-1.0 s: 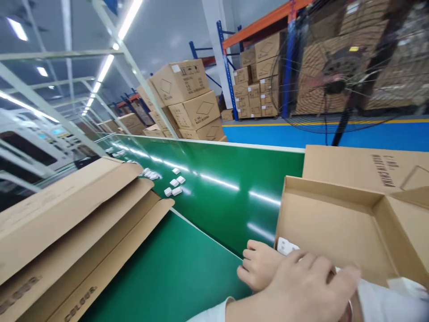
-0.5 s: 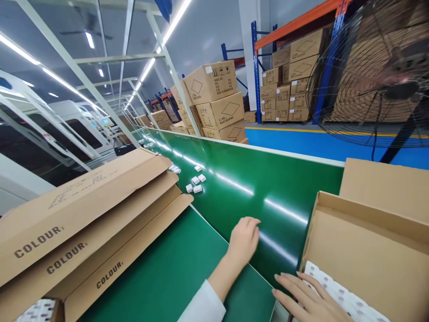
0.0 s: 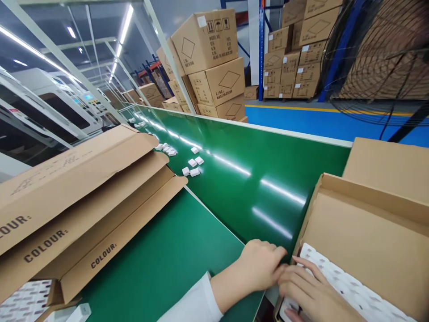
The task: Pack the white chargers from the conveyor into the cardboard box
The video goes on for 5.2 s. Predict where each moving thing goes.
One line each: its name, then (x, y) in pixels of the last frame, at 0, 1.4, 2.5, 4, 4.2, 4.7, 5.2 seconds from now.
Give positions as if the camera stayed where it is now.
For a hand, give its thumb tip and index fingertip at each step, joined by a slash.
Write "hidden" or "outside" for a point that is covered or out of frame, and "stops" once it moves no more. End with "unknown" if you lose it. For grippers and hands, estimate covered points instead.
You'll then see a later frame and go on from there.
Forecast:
pair of white chargers: (191, 172) (191, 172) (191, 172) (191, 172) (191, 172) (212, 188) (217, 187)
left hand: (285, 266)/(281, 259) (286, 264)/(278, 259) (284, 262)/(280, 258) (285, 264)/(278, 259) (280, 252)/(281, 249) (214, 195)/(220, 189) (201, 191)/(215, 190)
right hand: (288, 300)/(286, 298) outside/(274, 321) (281, 312)/(273, 310) (333, 187)/(330, 178) (335, 189)/(328, 178) (332, 190)/(326, 179) (251, 169)/(255, 166)

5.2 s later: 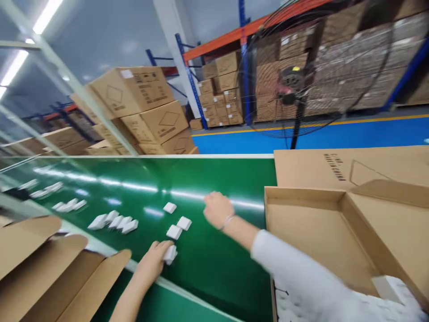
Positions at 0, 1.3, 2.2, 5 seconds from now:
pair of white chargers: (170, 254) (144, 258) hidden hidden
pair of white chargers: (180, 227) hidden (329, 285) hidden
white charger: (170, 207) (170, 207) (170, 207) (217, 213)
left hand: (156, 260)/(176, 248) (183, 254)/(175, 242) (270, 260)/(290, 270) (229, 211)/(228, 211)

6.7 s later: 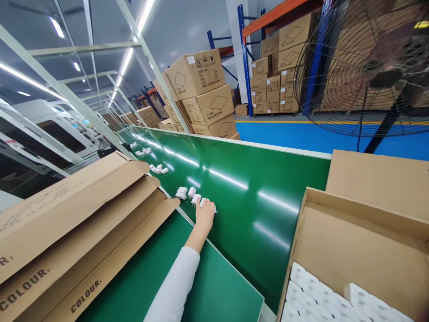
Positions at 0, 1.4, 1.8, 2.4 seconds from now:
three white chargers: (204, 203) (246, 276) outside (368, 275)
left hand: (211, 211)/(214, 206) (250, 284)/(242, 258) (264, 321)/(265, 302) (311, 259)/(326, 255)

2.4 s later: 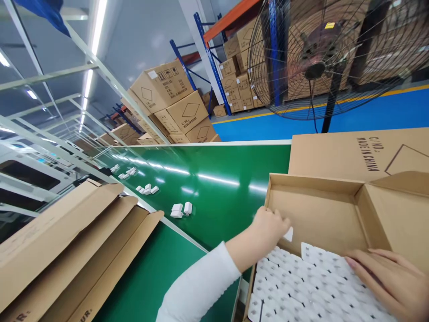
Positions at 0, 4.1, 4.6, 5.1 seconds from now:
pair of white chargers: (181, 210) (199, 220) (226, 227) (296, 238)
left hand: (271, 233)/(282, 227) (196, 225)/(198, 213) (228, 231)/(227, 217) (306, 260)/(302, 224)

